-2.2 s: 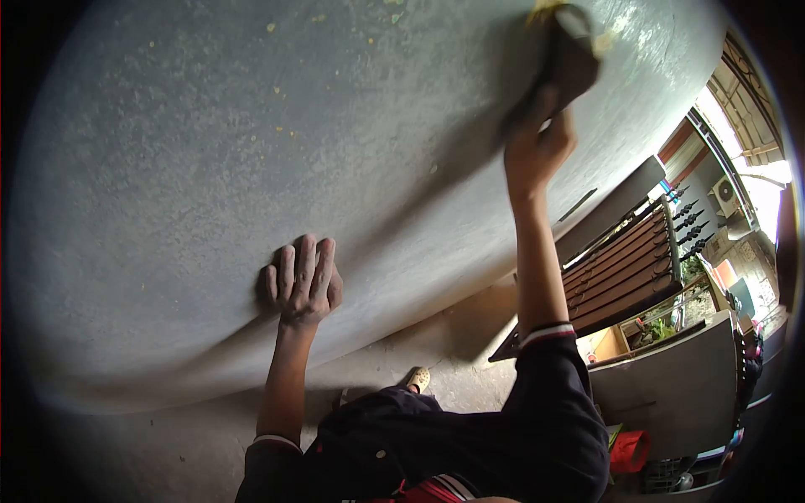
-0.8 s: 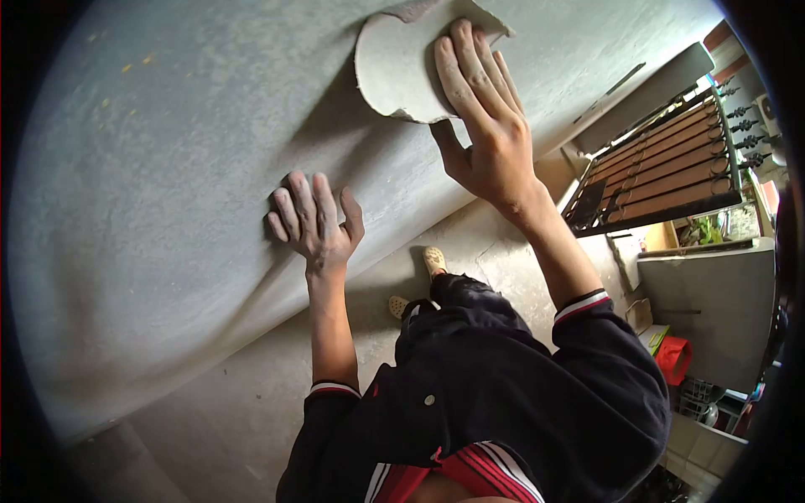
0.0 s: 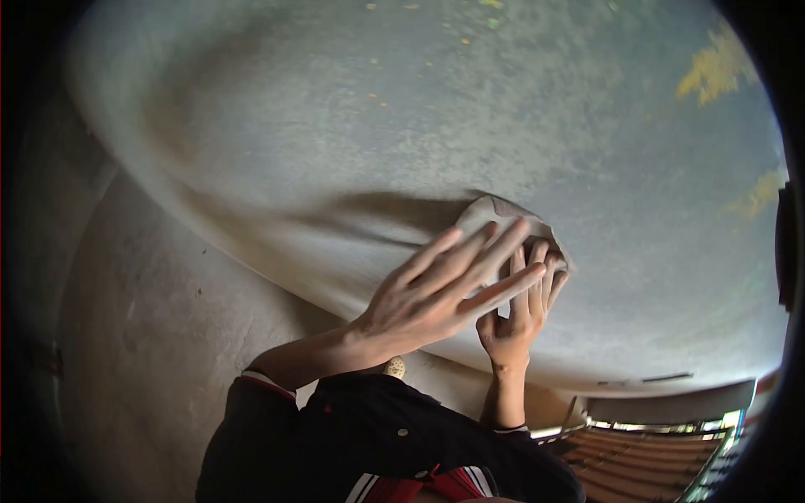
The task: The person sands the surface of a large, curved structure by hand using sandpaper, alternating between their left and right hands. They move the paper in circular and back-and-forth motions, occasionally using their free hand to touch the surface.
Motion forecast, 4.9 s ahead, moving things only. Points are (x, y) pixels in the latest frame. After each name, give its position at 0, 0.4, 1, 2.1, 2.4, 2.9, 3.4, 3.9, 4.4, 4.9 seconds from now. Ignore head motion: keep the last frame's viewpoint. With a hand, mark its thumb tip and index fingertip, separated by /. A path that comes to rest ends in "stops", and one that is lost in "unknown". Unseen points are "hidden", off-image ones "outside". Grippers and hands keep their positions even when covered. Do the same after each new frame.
worn gray sandpaper sheet: (513, 239) (532, 257) hidden (398, 100) (412, 148) (438, 41) (429, 95) (427, 41) (452, 169) outside
left hand: (486, 282)/(536, 265) (505, 265)/(540, 244) (377, 106)/(436, 78) (311, 102)/(370, 74) (343, 120)/(410, 93) (358, 97)/(412, 64) (365, 105)/(404, 64) (369, 93)/(412, 56) (396, 159)/(437, 129) (370, 65)/(410, 14)
right hand: (495, 293)/(513, 249) (507, 310)/(541, 273) (487, 282)/(541, 257) (489, 284)/(528, 260) (489, 286)/(527, 264) unknown

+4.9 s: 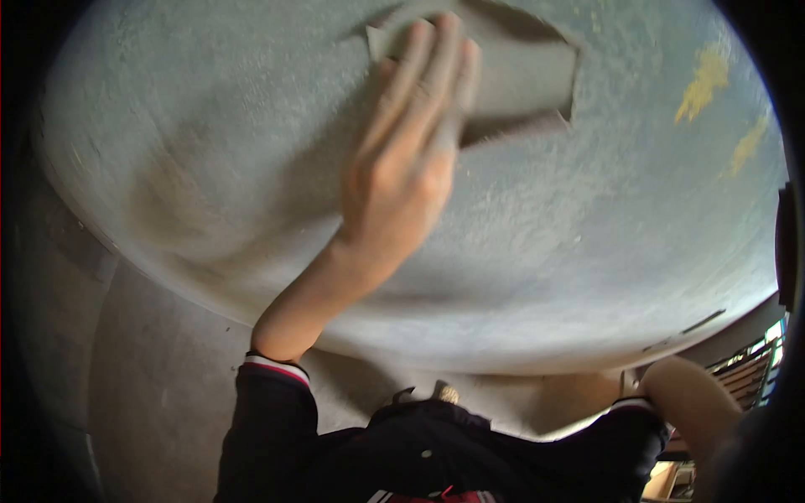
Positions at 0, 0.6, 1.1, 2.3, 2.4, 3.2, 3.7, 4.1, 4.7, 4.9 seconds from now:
worn gray sandpaper sheet: (484, 69) (513, 177) (516, 188) (545, 190) (435, 23) (531, 173) (558, 182) (551, 43) (559, 178) (508, 7)
left hand: (452, 142)/(488, 99) (479, 186)/(503, 157) (482, 199)/(509, 169) (485, 194)/(530, 166) (464, 141)/(497, 92) (461, 194)/(500, 139) (495, 186)/(540, 157) (495, 109)/(557, 74) (504, 165)/(558, 143) (461, 94)/(515, 49)

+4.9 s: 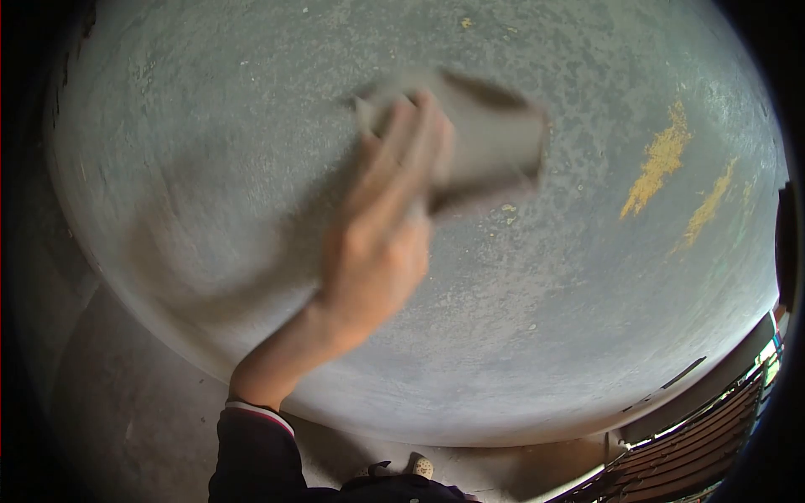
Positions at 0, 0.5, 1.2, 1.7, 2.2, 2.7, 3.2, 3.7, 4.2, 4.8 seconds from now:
worn gray sandpaper sheet: (459, 138) (475, 287) (509, 294) (486, 196) (473, 135) (468, 323) (446, 329) (433, 250) (477, 227) (433, 157)
left hand: (414, 221)/(459, 183) (435, 279)/(466, 260) (456, 280)/(503, 258) (436, 230)/(472, 201) (437, 209)/(468, 161) (439, 330)/(457, 304) (417, 356)/(425, 326) (334, 340)/(328, 318) (329, 331)/(322, 301) (320, 340)/(316, 314)
right hand: (474, 463)/(471, 462) (476, 494)/(473, 493) (465, 491)/(461, 489) (470, 485)/(466, 484) (463, 479)/(458, 477) (481, 439)/(479, 435) (446, 354)/(434, 324) (477, 276)/(454, 235) (518, 217)/(515, 167) (423, 232)/(396, 181)

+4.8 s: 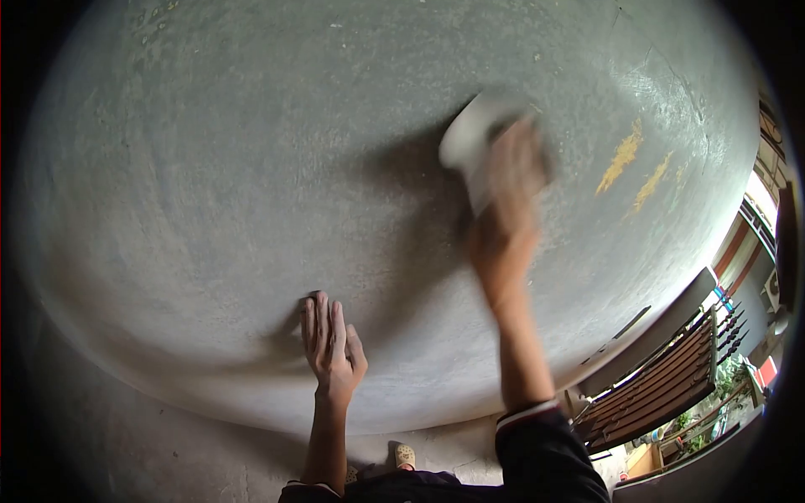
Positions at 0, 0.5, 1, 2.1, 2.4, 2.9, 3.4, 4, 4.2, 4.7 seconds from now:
worn gray sandpaper sheet: (494, 148) (496, 140) (403, 268) (442, 274) (427, 268) (551, 155) (461, 222) (484, 211) (422, 282) (459, 229)
left hand: (343, 331)/(339, 304) (353, 339)/(341, 308) (367, 343)/(357, 312) stops
right hand: (474, 208)/(469, 165) (476, 204)/(464, 166) (463, 246)/(439, 213) (487, 228)/(478, 200) (471, 241)/(462, 212) (520, 203)/(533, 170) (497, 227)/(498, 199) (491, 237)/(495, 204) (465, 273)/(456, 246) (485, 250)/(480, 220)

